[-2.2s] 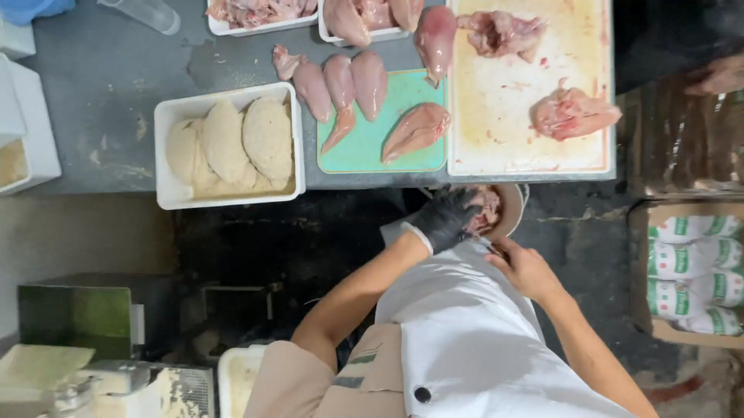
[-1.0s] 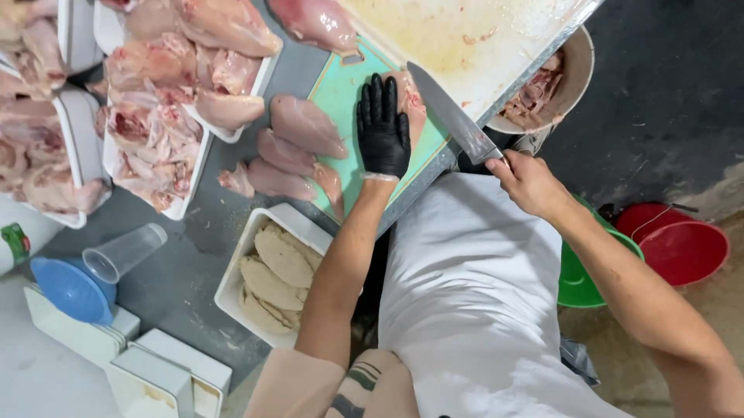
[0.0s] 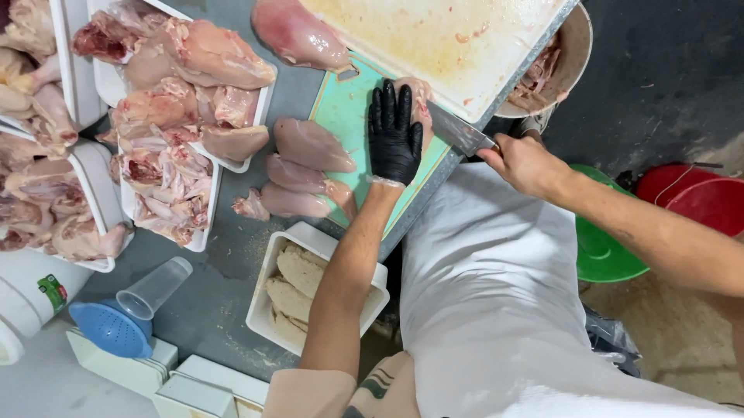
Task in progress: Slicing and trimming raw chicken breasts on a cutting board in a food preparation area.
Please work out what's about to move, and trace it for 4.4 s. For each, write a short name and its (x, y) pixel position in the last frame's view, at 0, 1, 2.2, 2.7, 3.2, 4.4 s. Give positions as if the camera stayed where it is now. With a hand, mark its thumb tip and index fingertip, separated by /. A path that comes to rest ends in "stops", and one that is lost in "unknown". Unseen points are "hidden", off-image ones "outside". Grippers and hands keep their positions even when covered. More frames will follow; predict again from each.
large kitchen knife: (453, 129) (445, 156) (435, 168) (440, 224) (433, 204) (404, 186)
chicken tenderloin strip: (342, 197) (342, 197) (342, 197) (343, 190) (344, 182) (349, 182)
narrow chicken slice: hidden hidden (342, 149) (325, 203) (325, 182) (325, 182)
left hand: (420, 120)/(408, 86) (423, 121)/(410, 86) (321, 133)/(309, 122) (313, 186)/(302, 173) (357, 193)/(341, 189) (363, 184)/(336, 177)
right hand: (481, 148)/(501, 159) (470, 175)/(494, 173) (466, 195)/(488, 199) (475, 243)/(496, 238) (476, 234)/(500, 236) (444, 206)/(468, 203)

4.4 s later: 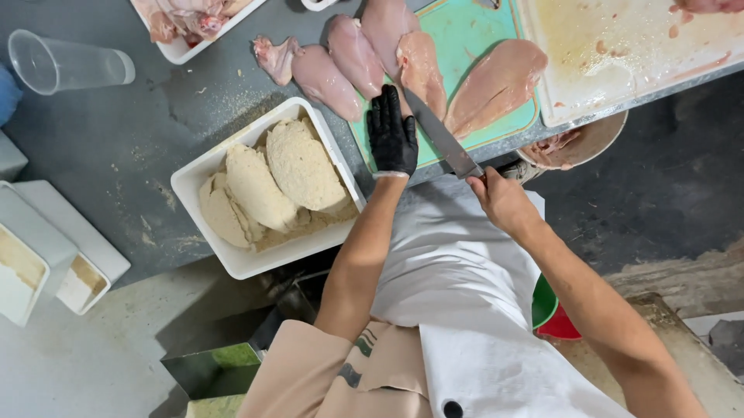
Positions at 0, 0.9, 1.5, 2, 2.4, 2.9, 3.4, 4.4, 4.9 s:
large kitchen knife: (445, 142) (434, 150) (438, 166) (457, 190) (482, 200) (492, 198) (496, 194) (497, 194) (480, 198)
small pink chicken fillet: (355, 56) (355, 56) (355, 56) (355, 56) (355, 56) (355, 56) (355, 56) (355, 56) (378, 26)
wide pink chicken fillet: (388, 27) (388, 27) (388, 27) (388, 27) (388, 27) (388, 27) (388, 27) outside outside
chicken tenderloin strip: (401, 102) (404, 107) (405, 101) (405, 109) (430, 83) (441, 68) (440, 67) (450, 29) (450, 29)
narrow chicken slice: (422, 72) (422, 72) (422, 72) (422, 72) (422, 72) (436, 54) (439, 86) (436, 53) (436, 53)
left hand: (409, 115)/(392, 89) (411, 115)/(390, 88) (411, 114)/(391, 88) (414, 107)/(399, 97) (429, 55)/(413, 61) (451, 52)/(432, 37) (452, 55)/(434, 41) outside (383, 18)/outside
right hand: (472, 179)/(486, 191) (450, 185)/(466, 192) (455, 206)/(470, 213) (484, 234)/(501, 232) (501, 250)/(517, 248) (507, 245)/(524, 254) (510, 245)/(526, 250) (510, 249)/(522, 260) (497, 247)/(514, 258)

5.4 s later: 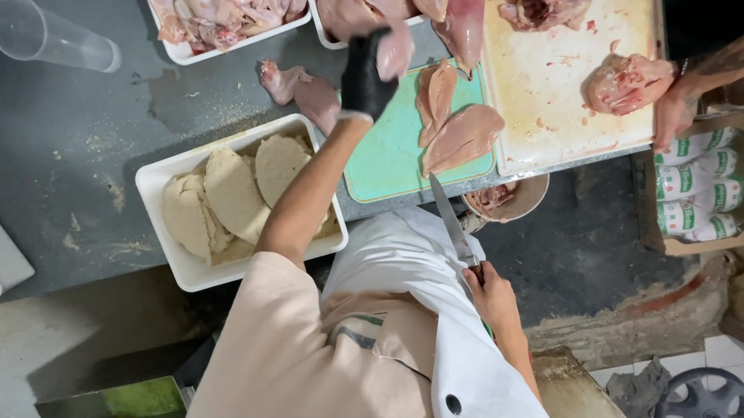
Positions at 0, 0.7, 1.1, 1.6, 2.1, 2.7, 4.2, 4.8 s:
large kitchen knife: (452, 224) (449, 223) (463, 221) (515, 225) (505, 197) (501, 173) (470, 180) (455, 180)
long pink chicken fillet: (317, 102) (330, 107) (370, 26) outside stops
small pink chicken fillet: (392, 52) outside stops
chicken tenderloin strip: (442, 93) (442, 93) (442, 93) (439, 92) (401, 120) (396, 112) stops
narrow chicken slice: (429, 108) (429, 108) (429, 108) (433, 113) (407, 134) (426, 127) stops
left hand: (395, 74)/(389, 30) (333, 94)/(322, 70) (400, 22)/outside (444, 99)/(427, 85) (406, 122)/(399, 72) (478, 147)/(495, 119) (475, 154)/(489, 123) (478, 153)/(493, 118)
right hand: (466, 272)/(479, 284) (462, 268)/(475, 281) (474, 264)/(481, 279) (506, 275)/(500, 280) (503, 239)/(494, 251) (502, 208)/(498, 226) (480, 210)/(483, 222) (459, 195)/(463, 209)

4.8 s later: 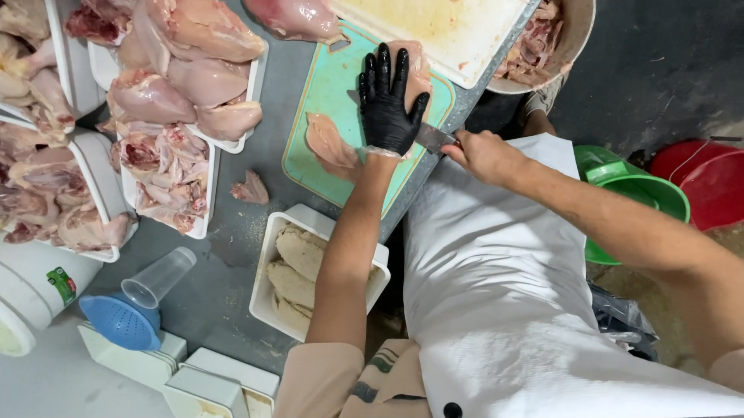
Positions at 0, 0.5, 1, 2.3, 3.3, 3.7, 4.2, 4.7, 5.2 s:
large kitchen knife: (430, 137) (450, 222) (381, 96) (433, 190) (457, 87) (420, 55) (430, 79) (428, 108) (435, 126)
thin chicken cutlet: hidden (374, 75) (353, 104) (285, 176) (333, 150) stops
left hand: (427, 93)/(403, 52) (368, 70)/(376, 60) (344, 82)/(335, 84) (269, 193)/(256, 185) (414, 91)/(403, 54) (418, 93)/(397, 56) (417, 93)/(401, 54) (417, 97)/(401, 58) (423, 99)/(402, 56)
right hand: (444, 149)/(466, 152) (481, 236)/(496, 234) (406, 126)/(426, 129) (465, 216)/(482, 216) (486, 122)/(509, 140) (448, 94)/(469, 110) (456, 112)/(471, 127) (447, 129)/(465, 135) (459, 148)/(475, 153)

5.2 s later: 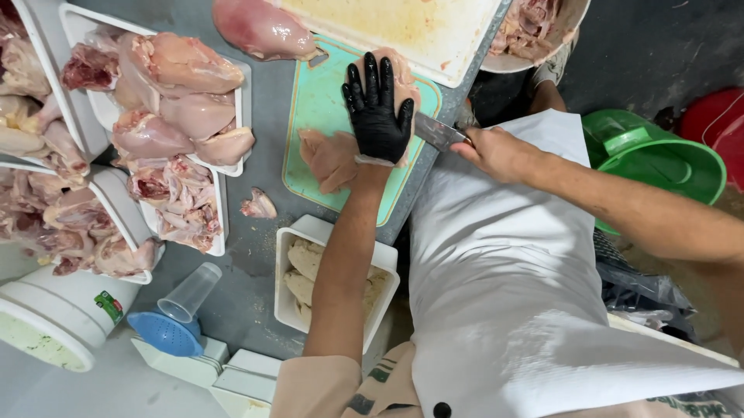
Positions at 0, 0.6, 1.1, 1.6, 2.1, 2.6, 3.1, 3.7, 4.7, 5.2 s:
large kitchen knife: (428, 128) (425, 135) (430, 158) (470, 203) (405, 104) (370, 104) (444, 188) (417, 164) (417, 178) (396, 172)
broad chicken cutlet: hidden hidden hidden (365, 89) (365, 126) (357, 136) (328, 173) (304, 206) (360, 221) (358, 225)
left hand: (412, 100)/(384, 61) (412, 97)/(383, 60) (425, 101)/(382, 59) (350, 88)/(340, 75) (362, 100)/(341, 94) (337, 98)/(320, 89) (312, 143)/(301, 137) (305, 174)/(299, 168) (405, 212)/(404, 207) (395, 220)/(403, 215)
right hand: (454, 148)/(473, 150) (444, 152)/(470, 150) (453, 181)/(474, 181) (505, 223)/(517, 225) (436, 139)/(460, 138) (400, 133)/(424, 132) (479, 219)/(502, 215) (449, 195)/(470, 191) (474, 189)/(481, 174) (434, 165)/(447, 144)

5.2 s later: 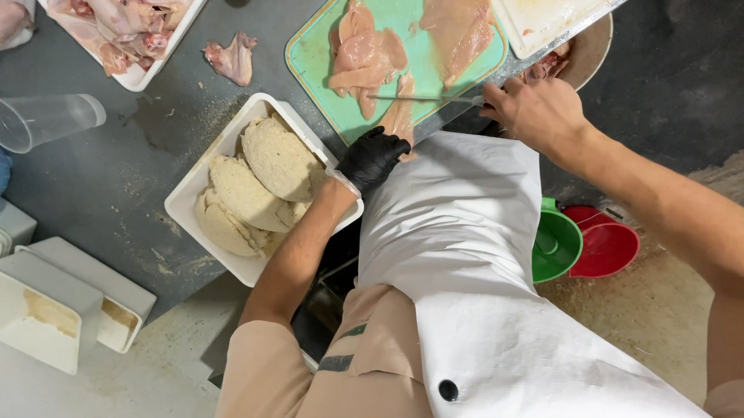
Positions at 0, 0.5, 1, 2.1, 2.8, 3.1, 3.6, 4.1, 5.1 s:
large kitchen knife: (439, 99) (474, 112) (475, 120) (494, 149) (486, 159) (476, 154) (481, 161) (469, 158) (478, 159)
broad chicken cutlet: (398, 118) (395, 115) (375, 96) (371, 47) (348, 61) stops
left hand: (393, 152)/(406, 151) (372, 136)/(383, 132) (356, 97)/(354, 89) (391, 62)/(395, 46) (420, 68)/(425, 59) (390, 85)/(397, 81) (359, 59)/(359, 54) (368, 61)/(364, 60) unknown
right hand: (483, 109)/(505, 97) (523, 137)/(543, 118) (514, 147)/(538, 137) (516, 194)/(532, 201) (509, 210)/(521, 227) (507, 202)/(525, 217) (502, 206)/(521, 223) (494, 203)/(515, 219) (492, 201)/(510, 213)

